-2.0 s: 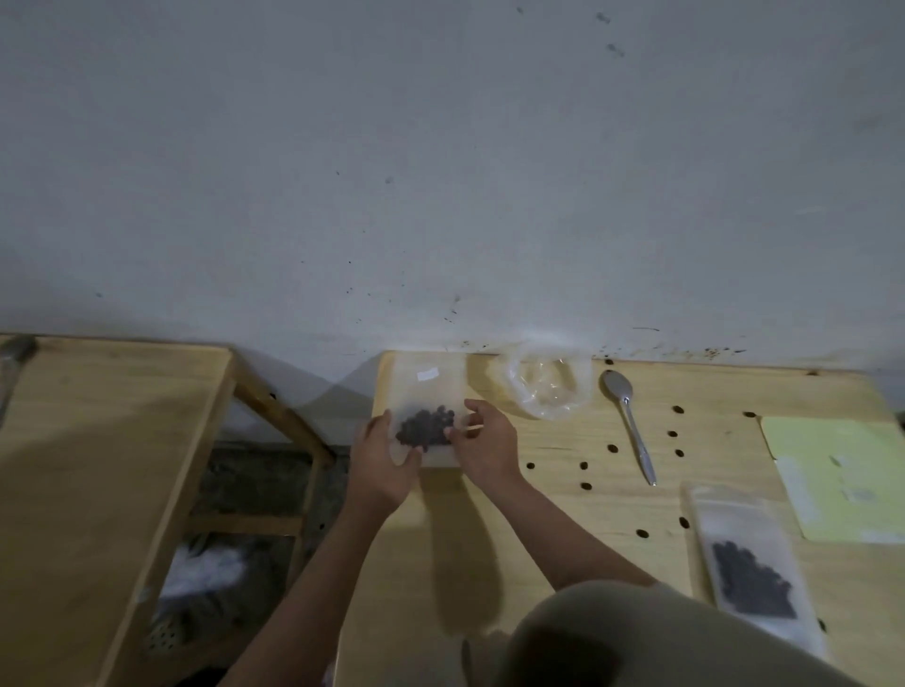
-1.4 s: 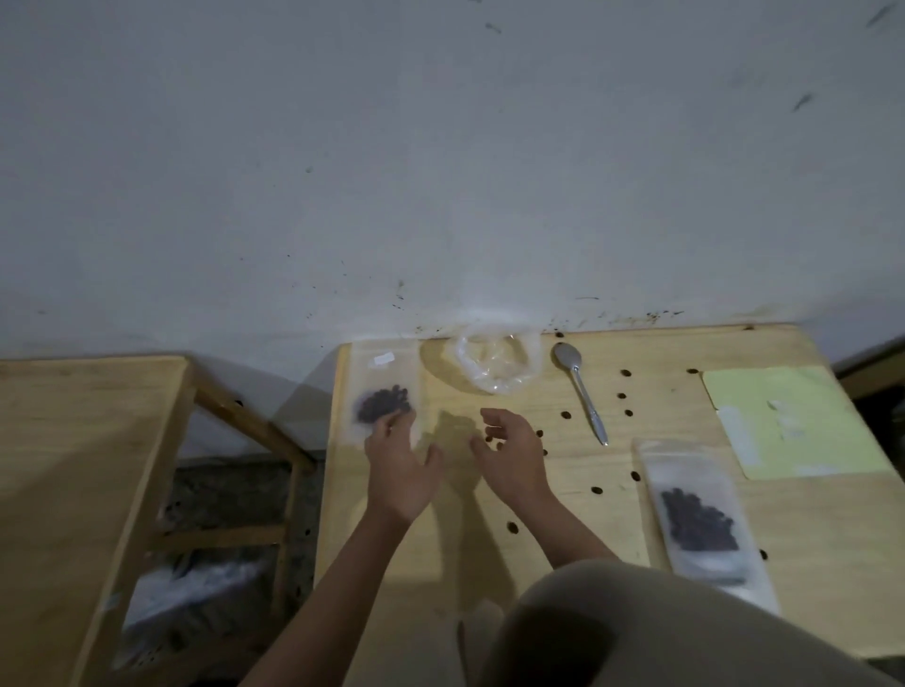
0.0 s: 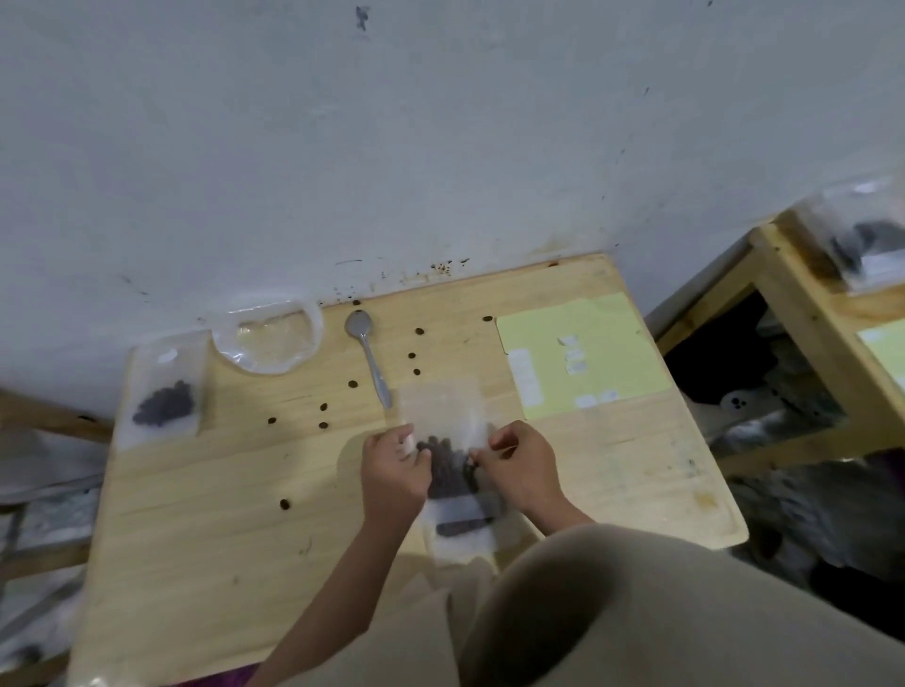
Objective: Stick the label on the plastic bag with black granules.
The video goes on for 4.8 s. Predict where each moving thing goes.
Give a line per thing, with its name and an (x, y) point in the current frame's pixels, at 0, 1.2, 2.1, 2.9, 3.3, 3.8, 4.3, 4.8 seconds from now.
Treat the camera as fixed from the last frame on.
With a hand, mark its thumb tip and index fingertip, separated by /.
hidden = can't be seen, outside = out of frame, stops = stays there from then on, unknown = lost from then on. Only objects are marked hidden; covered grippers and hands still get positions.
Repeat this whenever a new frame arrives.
clear pouch of black granules: (448, 453) (476, 399) (282, 483) (145, 403) (160, 387) stops
clear pouch of black granules: (465, 528) (465, 528) (465, 528) (465, 528) (465, 528) (465, 528) (459, 479) (482, 437)
small white label: (567, 340) (540, 328) (279, 433) (144, 368) (156, 354) stops
left hand: (426, 453)/(415, 430) (454, 403)/(444, 340) (262, 441)/(245, 416) (118, 450)/(109, 427) (138, 429)/(126, 412) (287, 464)/(283, 434) (443, 476)/(427, 451) (452, 435)/(449, 393)
right hand: (473, 452)/(491, 445) (546, 326)/(552, 332) (276, 434)/(296, 434) (174, 425)/(181, 393) (182, 423)/(192, 391) (348, 456)/(363, 429) (493, 482)/(504, 467) (561, 377)/(568, 372)

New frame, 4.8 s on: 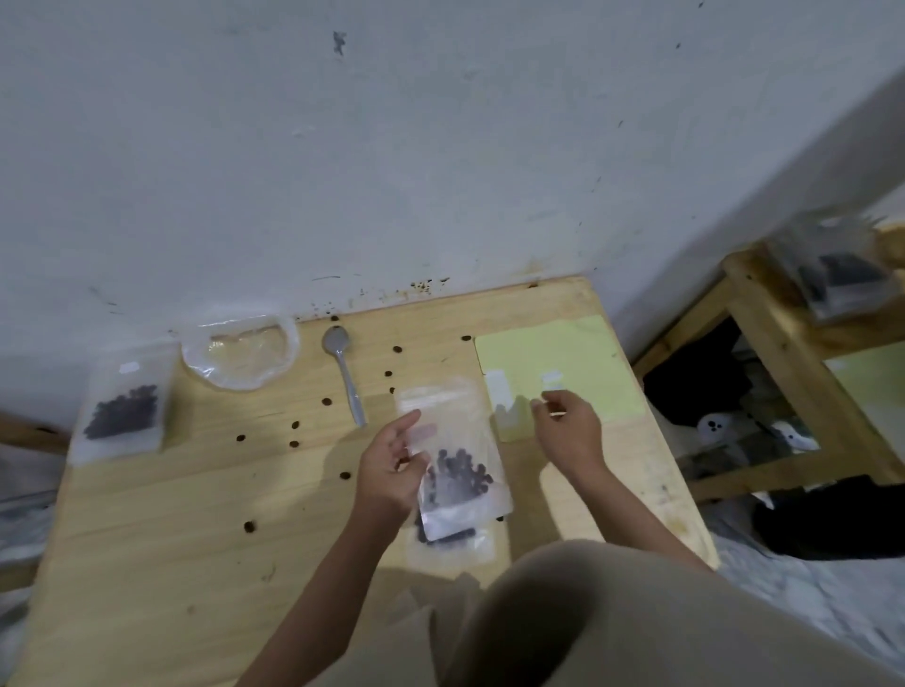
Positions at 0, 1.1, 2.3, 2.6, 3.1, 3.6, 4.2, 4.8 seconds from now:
clear pouch of black granules: (452, 460) (457, 435) (183, 500) (132, 455) (115, 405) (124, 404) stops
clear pouch of black granules: (450, 543) (450, 543) (450, 543) (450, 543) (450, 543) (450, 543) (450, 543) (453, 470)
small white label: (552, 377) (460, 396) (172, 449) (130, 410) (116, 376) (127, 370) stops
left hand: (424, 457)/(421, 414) (431, 429)/(441, 374) (138, 449)/(128, 431) (93, 484)/(78, 457) (93, 430)/(78, 418) (128, 463)/(106, 437) (387, 521)/(373, 479) (427, 484)/(405, 443)
right hand: (536, 399)/(544, 394) (459, 394)/(470, 400) (211, 499)/(219, 452) (149, 462)/(161, 422) (129, 427)/(163, 387) (178, 449)/(196, 413) (458, 496)/(482, 468) (489, 462)/(499, 429)

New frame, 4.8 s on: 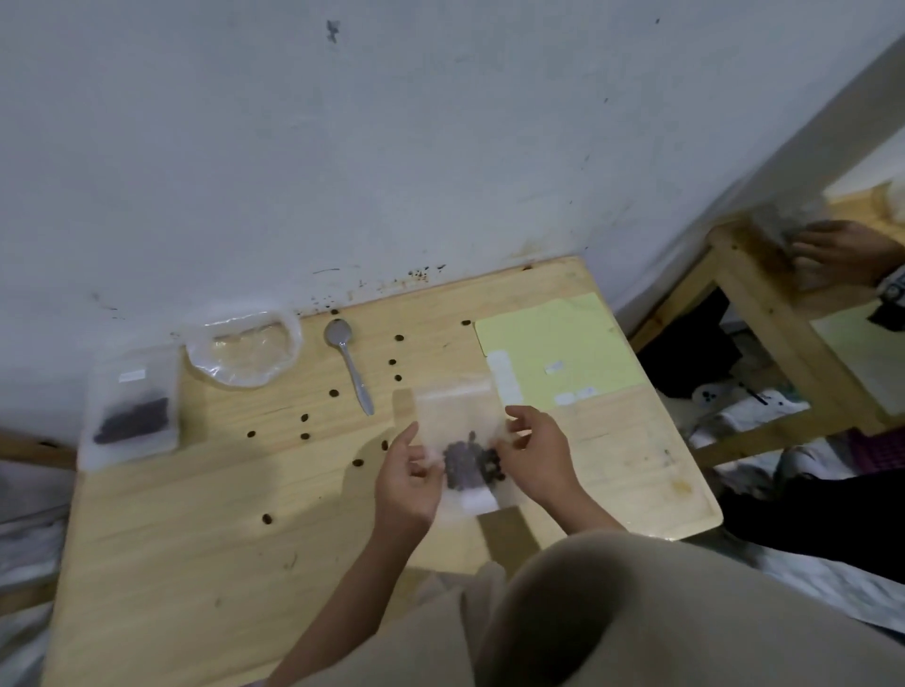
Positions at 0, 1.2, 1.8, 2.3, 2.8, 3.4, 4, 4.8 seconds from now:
clear pouch of black granules: (464, 448) (494, 394) (507, 406) (495, 414) (479, 414) (366, 422) (156, 459) (124, 400)
small white label: (554, 368) (506, 360) (488, 362) (479, 373) (475, 375) (349, 377) (153, 405) (126, 361)
left hand: (441, 463)/(416, 426) (448, 407)/(459, 364) (481, 399)/(476, 352) (473, 383)/(471, 371) (461, 376)/(463, 362) (332, 387)/(320, 369) (153, 506)/(119, 469) (116, 440)/(96, 414)
right hand: (498, 438)/(505, 406) (515, 357)/(517, 358) (500, 355)/(504, 356) (481, 372)/(488, 367) (486, 371)/(489, 356) (414, 439)/(418, 380) (202, 476)/(210, 434) (125, 439)/(160, 398)

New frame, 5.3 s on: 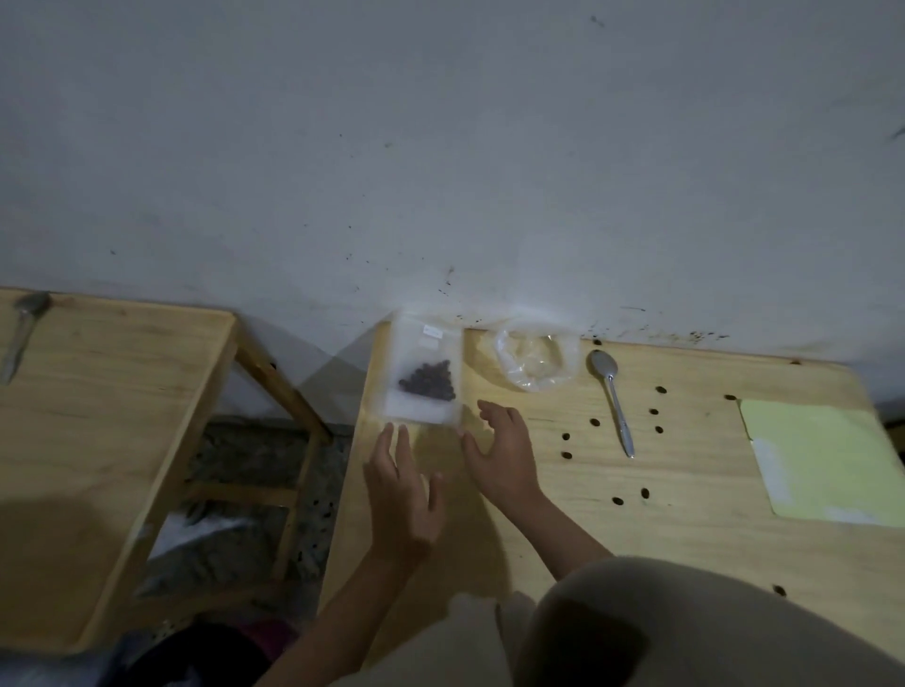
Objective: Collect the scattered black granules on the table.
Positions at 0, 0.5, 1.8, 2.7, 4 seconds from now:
black granule: (530, 525) (530, 525) (544, 489) hidden hidden
black granule: (515, 435) (515, 435) (515, 435) (511, 437) (558, 495)
left hand: (438, 480)/(406, 431) (481, 540)/(447, 486) stops
right hand: (465, 434)/(479, 405) (572, 565)/(579, 540) (550, 495)/(539, 484) (514, 441)/(511, 429) (567, 493)/(559, 499)

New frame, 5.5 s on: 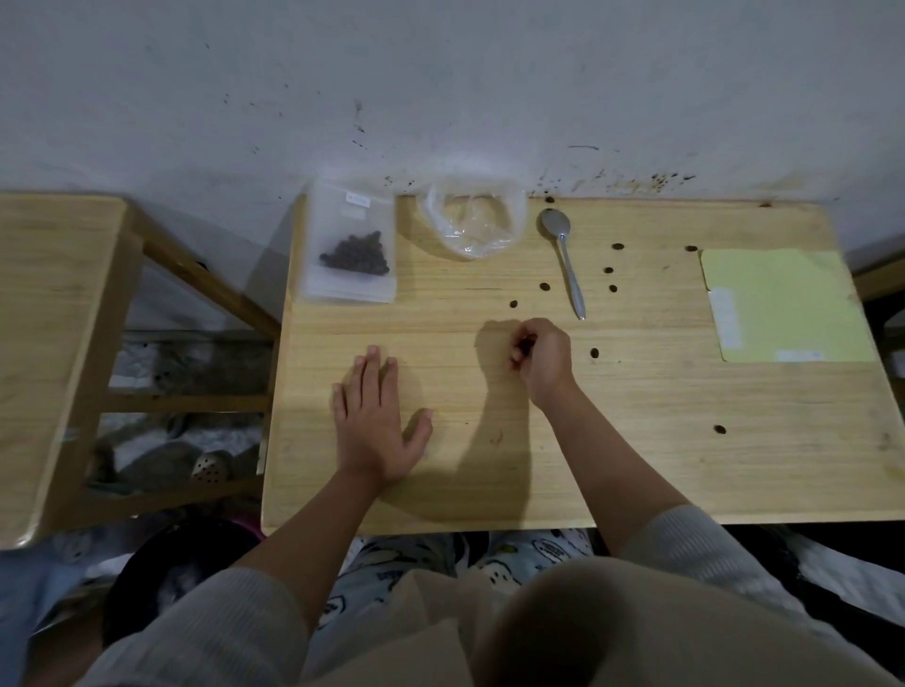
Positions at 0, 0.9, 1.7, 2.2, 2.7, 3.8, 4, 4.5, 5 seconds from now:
black granule: (720, 429) (720, 429) (720, 429) (720, 429) (720, 429) (701, 415) (718, 413) hidden hidden
left hand: (427, 411)/(390, 363) (426, 410)/(389, 363) (425, 411)/(388, 362) (427, 412)/(390, 365) (432, 408)/(394, 362) (554, 402)/(506, 351) stops
right hand: (525, 328)/(520, 335) (518, 305)/(516, 312) (563, 365)/(567, 357) (600, 361)/(588, 379) (645, 424)/(624, 408) (705, 422)/(697, 416) (706, 412)/(709, 417) (663, 380)/(647, 381) (595, 355)/(588, 345)

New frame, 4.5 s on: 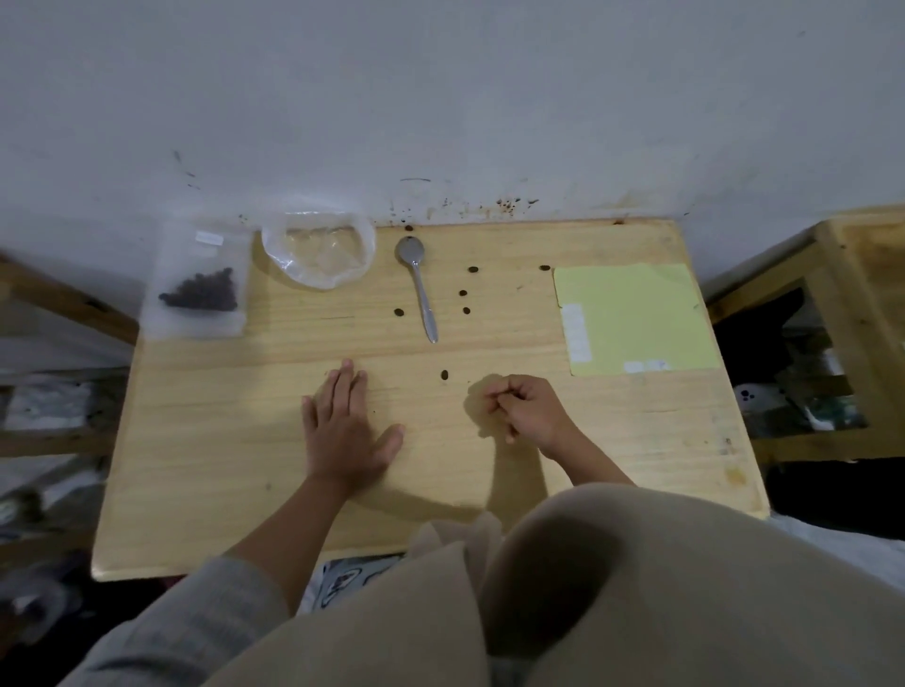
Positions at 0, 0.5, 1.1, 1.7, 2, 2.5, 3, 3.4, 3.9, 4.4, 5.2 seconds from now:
left hand: (399, 430)/(360, 379) (399, 430)/(362, 382) (401, 424)/(359, 371) (402, 422)/(360, 372) (401, 423)/(359, 370) (402, 422)/(359, 374) (402, 424)/(361, 374) (404, 422)/(362, 376) (434, 358)/(384, 316) stops
right hand: (508, 398)/(487, 400) (441, 377)/(441, 366) (454, 356)/(453, 377) (415, 337)/(413, 346) (405, 313)/(397, 308) (417, 312)/(414, 327) (442, 346)/(442, 355) (456, 335)/(477, 361) (463, 308)/(463, 313) (486, 293)/(484, 309) (457, 306)/(460, 321)

